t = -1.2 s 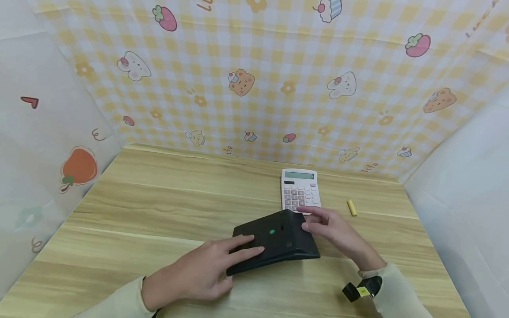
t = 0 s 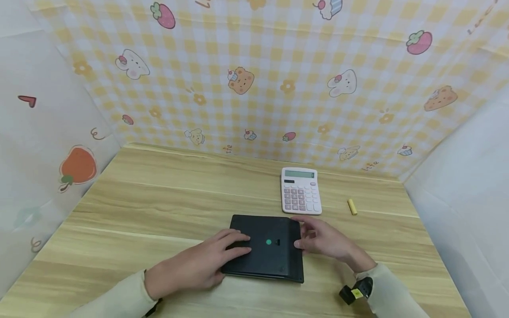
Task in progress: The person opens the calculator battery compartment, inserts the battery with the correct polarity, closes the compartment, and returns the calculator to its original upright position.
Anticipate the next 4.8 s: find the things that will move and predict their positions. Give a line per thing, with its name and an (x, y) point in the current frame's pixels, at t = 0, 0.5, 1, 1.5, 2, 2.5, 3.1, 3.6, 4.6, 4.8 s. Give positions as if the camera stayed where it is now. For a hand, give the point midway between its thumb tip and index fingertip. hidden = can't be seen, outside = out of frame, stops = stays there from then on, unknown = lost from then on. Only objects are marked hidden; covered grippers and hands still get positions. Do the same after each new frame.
left hand: (235, 262) (235, 263) (235, 264) (235, 263) (235, 251) (234, 248) (235, 244) (235, 239) (250, 239) (250, 239)
right hand: (290, 231) (290, 231) (290, 232) (290, 231) (291, 231) (294, 234) (294, 233) (294, 229) (272, 240) (272, 239)

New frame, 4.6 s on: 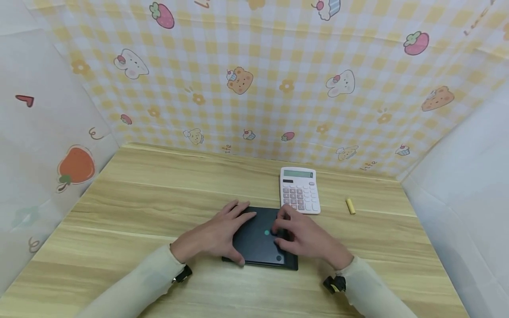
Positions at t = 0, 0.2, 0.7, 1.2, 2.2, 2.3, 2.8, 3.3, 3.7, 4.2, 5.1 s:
black battery cover: hidden hidden hidden hidden (282, 234) (285, 234) (300, 231) (314, 231) stops
right hand: (271, 240) (270, 239) (270, 237) (270, 236) (275, 239) (277, 237) (295, 235) (309, 237) (310, 237) (311, 236) (347, 200)

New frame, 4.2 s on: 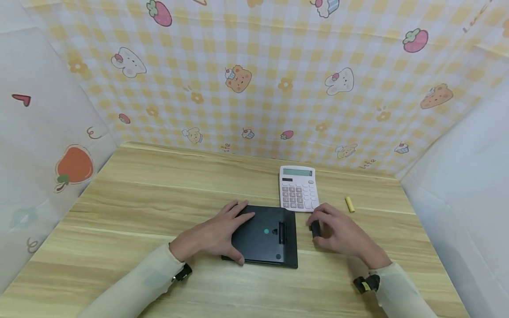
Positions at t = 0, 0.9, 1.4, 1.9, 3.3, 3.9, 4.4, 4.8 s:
yellow battery: (349, 204) (348, 203) (349, 202) (349, 202) (341, 206) (324, 210) (307, 214) (294, 220)
right hand: (310, 234) (346, 198) (346, 200) (346, 202) (337, 202) (322, 207) (305, 211) (291, 215)

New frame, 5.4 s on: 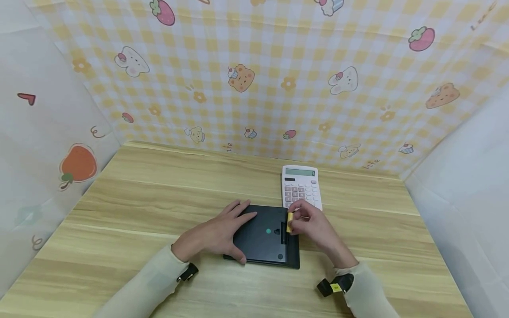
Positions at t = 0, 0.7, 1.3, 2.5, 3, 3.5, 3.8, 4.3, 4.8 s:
yellow battery: (289, 222) (284, 227) (284, 229) (284, 232) stops
right hand: (287, 218) (282, 224) (281, 225) (281, 246) (281, 246) (281, 247) (286, 241) (311, 232) (312, 233)

